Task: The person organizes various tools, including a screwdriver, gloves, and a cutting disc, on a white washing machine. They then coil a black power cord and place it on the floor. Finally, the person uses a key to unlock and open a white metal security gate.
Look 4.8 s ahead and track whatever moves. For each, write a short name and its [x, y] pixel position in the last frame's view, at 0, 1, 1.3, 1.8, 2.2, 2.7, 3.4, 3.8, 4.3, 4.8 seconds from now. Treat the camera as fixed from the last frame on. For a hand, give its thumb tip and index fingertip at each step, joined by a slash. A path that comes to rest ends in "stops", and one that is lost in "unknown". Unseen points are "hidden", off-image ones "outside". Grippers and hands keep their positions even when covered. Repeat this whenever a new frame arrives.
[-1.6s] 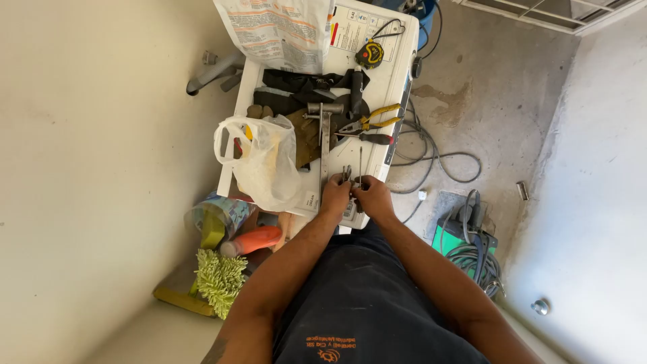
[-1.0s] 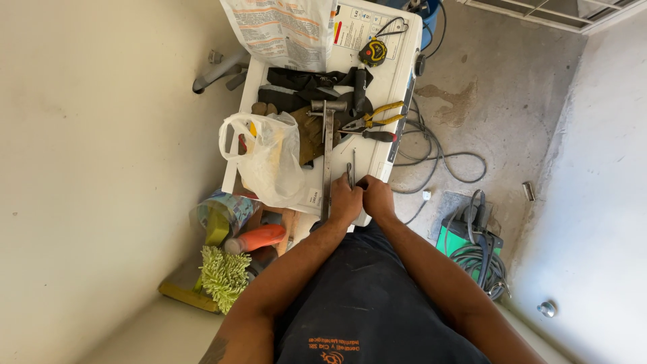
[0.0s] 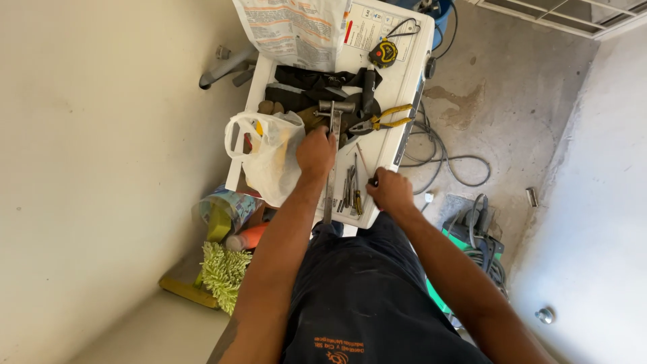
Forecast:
red and black screwdriver: [368, 174] [360, 197] stops
yellow-handled pliers: [381, 120] [377, 164] [368, 182] [352, 198] stops
black grinder side handle: [368, 91] [368, 91] [368, 91] [368, 91] [367, 85] [376, 181] [368, 187] stops
black and yellow cutting disc: [361, 111] [361, 111] [361, 111] [361, 111] [361, 111] [365, 112] [373, 173] [364, 185] [357, 183] [352, 180]
white plastic bag with yellow box: [269, 156] [269, 156] [269, 156] [269, 156] [269, 156] [269, 156] [269, 156] [269, 156] [276, 143] [372, 193]
left hand: [335, 136]/[329, 134] [343, 191]/[333, 193] [338, 195]/[328, 195] [342, 191]/[332, 192] [342, 181]/[336, 180] [363, 121]/[364, 113] [353, 185]/[361, 179] [335, 200]/[324, 193] [299, 164]/[252, 136] [370, 215]/[349, 182]
right hand: [366, 189]/[378, 186] [370, 182]/[390, 171] [359, 195]/[379, 189] [344, 183]/[362, 173] [362, 96]/[378, 85] [368, 190]/[379, 166] [387, 177]/[385, 169] [381, 188]/[380, 181] [359, 183]/[366, 172] [362, 230]/[362, 195]

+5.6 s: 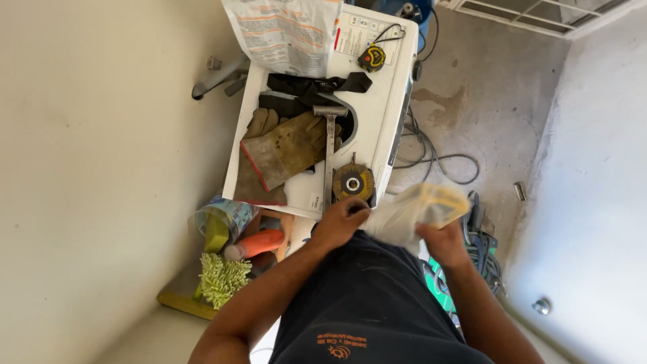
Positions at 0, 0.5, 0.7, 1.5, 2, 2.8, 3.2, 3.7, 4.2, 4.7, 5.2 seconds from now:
black and yellow cutting disc: [353, 184] [357, 183] [359, 181] [310, 137] stops
white plastic bag with yellow box: [420, 212] [457, 142] [443, 140] [400, 120] [379, 113] stops
left hand: [371, 211]/[372, 208] [366, 202]/[353, 163] [366, 201]/[362, 155] [333, 195]/[320, 191] [319, 192]/[308, 186] [334, 200]/[328, 187] [335, 192]/[330, 182] [330, 198]/[326, 184] [331, 185]/[331, 186] [338, 192]/[331, 192] [347, 171]/[342, 173]
right hand: [405, 224]/[410, 204] [460, 139]/[464, 134] [444, 137]/[449, 133] [405, 119]/[412, 114] [388, 105]/[400, 102] [356, 194]/[354, 187] [357, 197]/[364, 195] [351, 208]/[366, 210] [349, 212]/[362, 215] [352, 203]/[366, 210] [368, 182]/[376, 184]

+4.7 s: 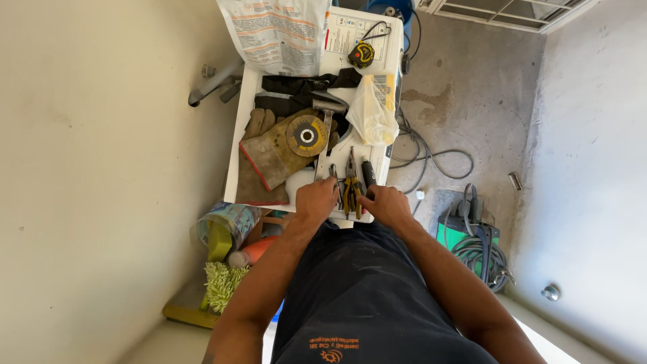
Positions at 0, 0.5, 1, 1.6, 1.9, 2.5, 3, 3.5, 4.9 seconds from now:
yellow and black tape measure: [361, 55] [361, 55] [361, 55] [361, 55] [361, 55] [361, 55] [364, 55] [348, 129] [344, 151]
left hand: [338, 187]/[331, 189] [346, 166]/[341, 169] [333, 186]/[329, 181] [330, 188]/[329, 183] [333, 197]/[329, 190] [347, 181]/[337, 175] [369, 68]/[360, 46] [356, 143]/[347, 110] [291, 136]/[288, 127]
right hand: [354, 197]/[368, 204] [368, 174]/[376, 176] [366, 185]/[372, 186] [358, 202]/[365, 204] [364, 194]/[368, 192] [370, 177]/[371, 175] [392, 157]/[391, 153] [394, 165]/[394, 162] [358, 188]/[358, 183]

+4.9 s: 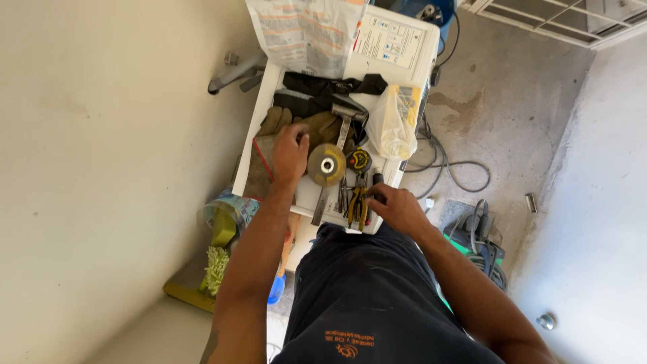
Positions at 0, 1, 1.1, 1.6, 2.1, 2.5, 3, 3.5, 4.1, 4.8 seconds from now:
brown leather work glove: [288, 144] [296, 156] [296, 157] [299, 156] [272, 155] [272, 155] [272, 155] [272, 155] hidden hidden
long black power cord: [442, 164] [442, 164] [442, 164] [442, 164] [442, 164] [442, 164] [442, 164] [442, 164] [442, 164] [494, 125]
left hand: [306, 135]/[305, 125] [315, 134]/[306, 121] [316, 132]/[311, 122] [309, 141]/[305, 130] [256, 156]/[233, 139] [373, 175]/[376, 168] [497, 201]/[493, 195] [484, 100]/[462, 101] [446, 45]/[446, 41] outside
right hand: [366, 200]/[367, 194] [325, 193]/[327, 173] [325, 192]/[328, 173] [330, 177]/[322, 170] [332, 172]/[329, 164] [381, 219]/[386, 211] [491, 244]/[489, 232] [562, 180]/[558, 170] [559, 60]/[548, 61] outside

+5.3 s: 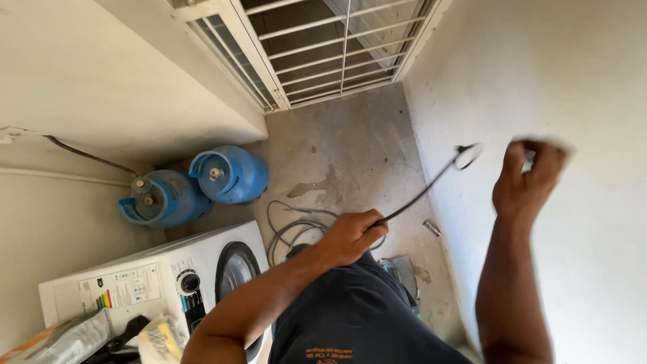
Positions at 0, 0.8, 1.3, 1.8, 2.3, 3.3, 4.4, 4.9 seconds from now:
long black power cord: [399, 210] [385, 158] [383, 157] [363, 148] [414, 137] [346, 158] [395, 177] [559, 88]
left hand: [387, 227]/[386, 229] [207, 170]/[211, 161] [382, 211]/[363, 209] [353, 159]/[352, 174] [263, 170]/[259, 175] [373, 158]/[358, 137] [373, 160]/[368, 160] [317, 196]/[318, 194]
right hand: [512, 145]/[519, 143] [605, 188]/[587, 166] [449, 94]/[436, 87] [381, 140]/[368, 137] [564, 71]/[558, 85] [369, 149]/[357, 146] [401, 165]/[405, 175] outside

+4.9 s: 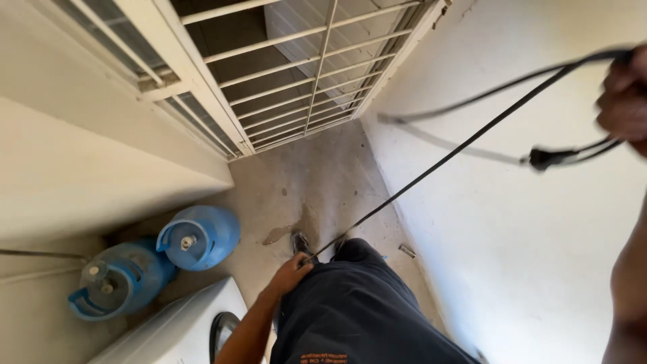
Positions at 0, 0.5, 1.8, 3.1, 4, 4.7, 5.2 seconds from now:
long black power cord: [495, 121] [505, 75] [436, 168] [422, 194] [530, 128] [434, 226] [523, 97]
left hand: [313, 261]/[311, 257] [308, 261]/[302, 269] [357, 208]/[339, 183] [403, 228]/[389, 220] [312, 219]/[309, 223] [401, 229]/[394, 220] [312, 228]/[303, 232]
right hand: [617, 68]/[610, 90] outside [499, 158]/[476, 169] [407, 176]/[411, 181] unknown

